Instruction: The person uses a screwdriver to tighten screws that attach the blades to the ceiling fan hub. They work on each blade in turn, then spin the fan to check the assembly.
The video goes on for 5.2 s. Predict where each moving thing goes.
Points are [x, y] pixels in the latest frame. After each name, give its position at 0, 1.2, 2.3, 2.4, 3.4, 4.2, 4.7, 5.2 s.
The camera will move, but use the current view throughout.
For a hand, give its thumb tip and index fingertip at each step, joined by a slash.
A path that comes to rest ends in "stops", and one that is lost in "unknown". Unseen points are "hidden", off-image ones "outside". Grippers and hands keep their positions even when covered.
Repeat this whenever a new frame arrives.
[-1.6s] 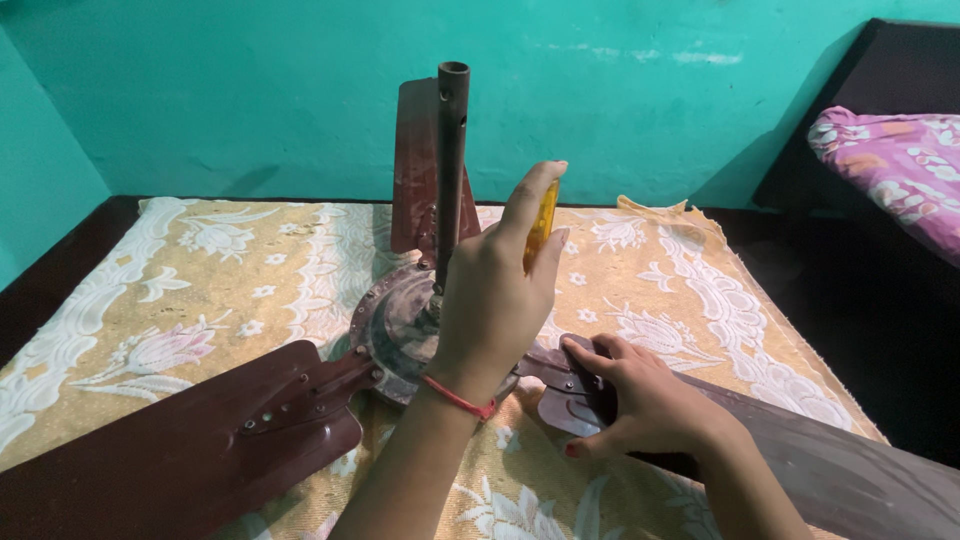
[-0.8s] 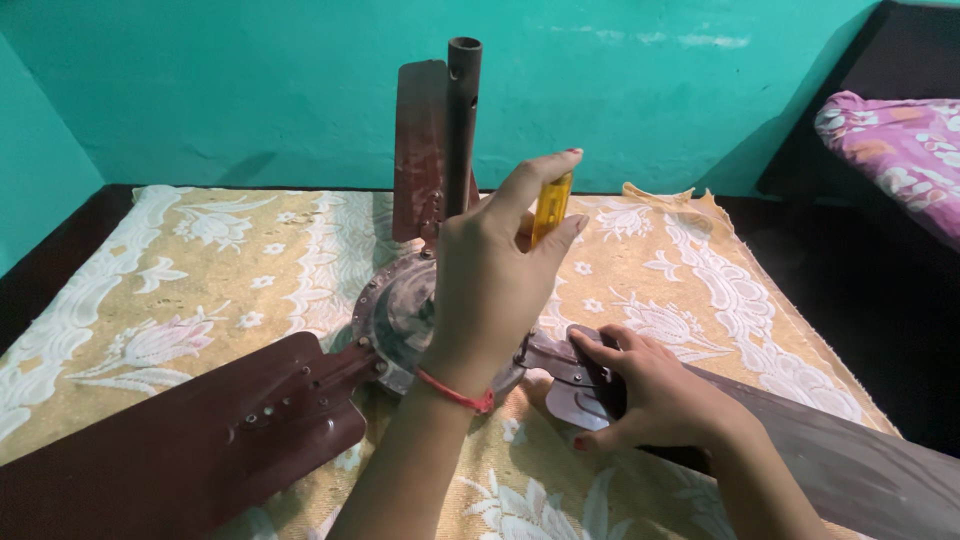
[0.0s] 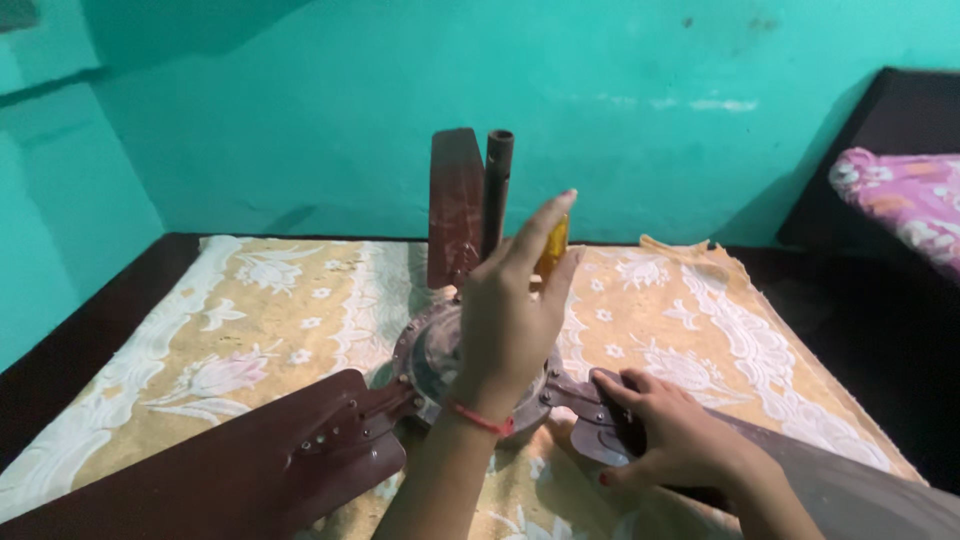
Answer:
yellow-handled screwdriver: [554, 252] [615, 348] outside outside outside stops
left hand: [586, 249]/[570, 185] [628, 360]/[635, 324] outside outside [461, 397]/[426, 348] [474, 346]/[445, 306] [448, 286]/[427, 239] [460, 328]/[408, 274]
right hand: [609, 488]/[592, 370] [588, 465]/[595, 364] [684, 454]/[685, 387] [676, 458]/[675, 387] [461, 437]/[511, 349] [492, 364]/[527, 288] [516, 301]/[551, 235] [566, 331]/[601, 271]

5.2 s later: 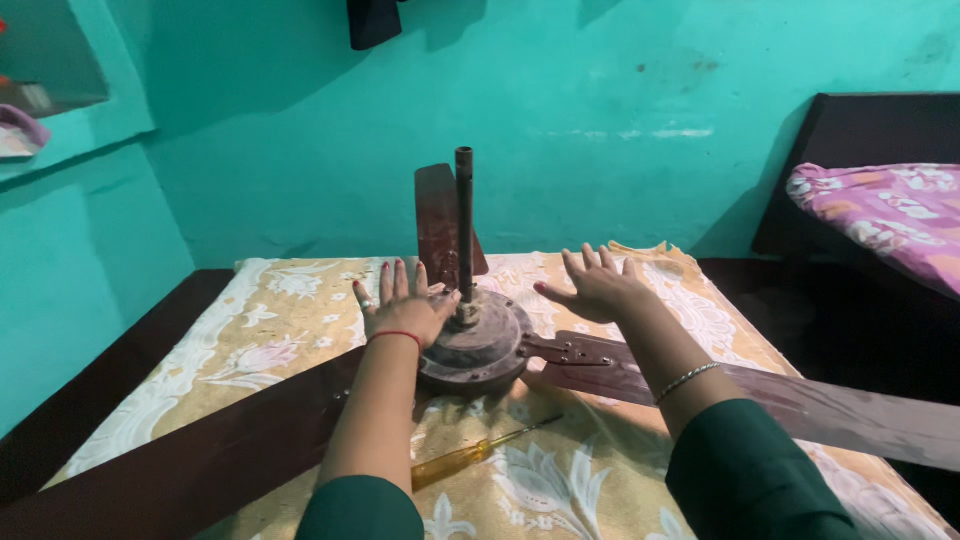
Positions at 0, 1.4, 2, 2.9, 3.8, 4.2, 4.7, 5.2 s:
left hand: [457, 296]/[416, 261] [223, 349]/[163, 326] [449, 362]/[386, 296] [443, 366]/[421, 321] [442, 273]/[439, 278] [453, 267]/[441, 271] [455, 272]/[435, 277] [418, 269]/[398, 246]
right hand: [537, 291]/[565, 250] [367, 330]/[373, 251] [573, 389]/[592, 295] [573, 345]/[598, 322] [494, 267]/[493, 269] [497, 271]/[493, 272] [498, 273]/[493, 275] [513, 264]/[531, 255]

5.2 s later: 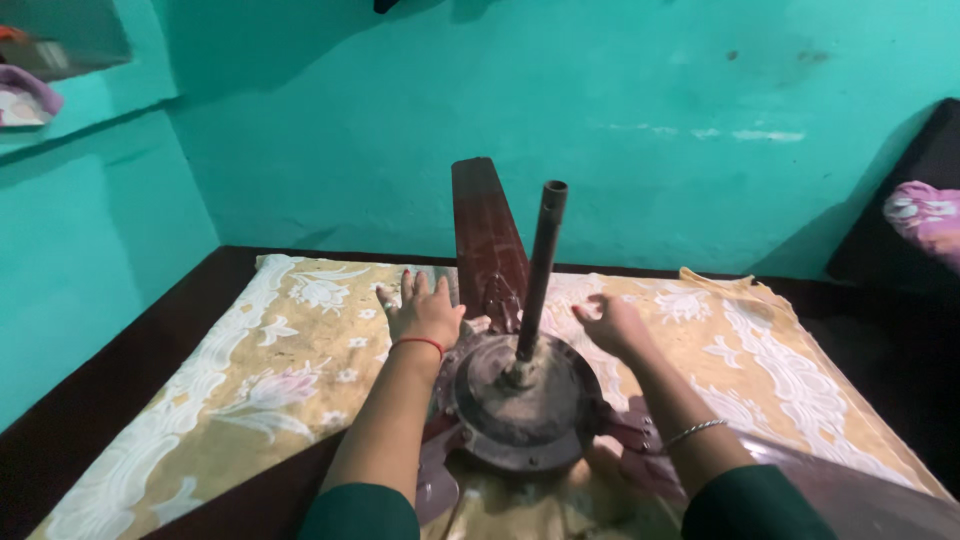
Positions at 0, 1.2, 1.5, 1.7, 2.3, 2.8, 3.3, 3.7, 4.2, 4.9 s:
left hand: [462, 308]/[440, 277] [529, 304]/[493, 275] [396, 330]/[456, 291] [395, 369]/[464, 321] [403, 402]/[475, 352] [385, 373]/[464, 307] [424, 314]/[465, 278] [557, 287]/[508, 214] [550, 352]/[505, 287] [549, 355]/[503, 286]
right hand: [572, 308]/[591, 296] [640, 309]/[635, 281] [789, 337]/[670, 290] [789, 369]/[671, 314] [808, 409]/[688, 350] [817, 375]/[697, 322] [826, 321]/[715, 291] [649, 298]/[698, 218] [624, 330]/[662, 265] [613, 331]/[642, 272]

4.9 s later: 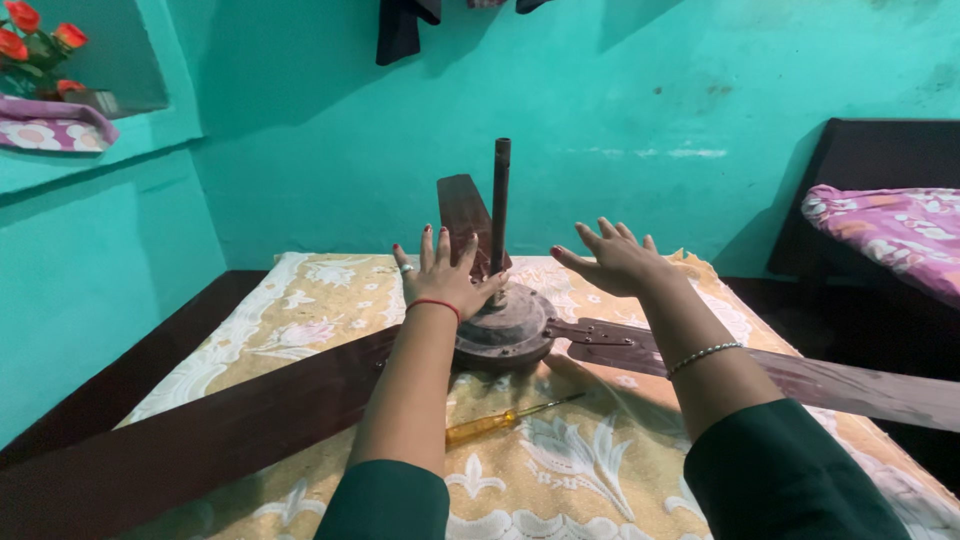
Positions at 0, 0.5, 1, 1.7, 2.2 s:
left hand: [508, 278]/[473, 235] [452, 270]/[419, 229] [502, 269]/[468, 226] [497, 279]/[463, 238] [496, 283]/[462, 241]
right hand: [553, 256]/[578, 222] [493, 269]/[520, 229] [574, 251]/[603, 212] [561, 274]/[587, 236] [564, 276]/[590, 238]

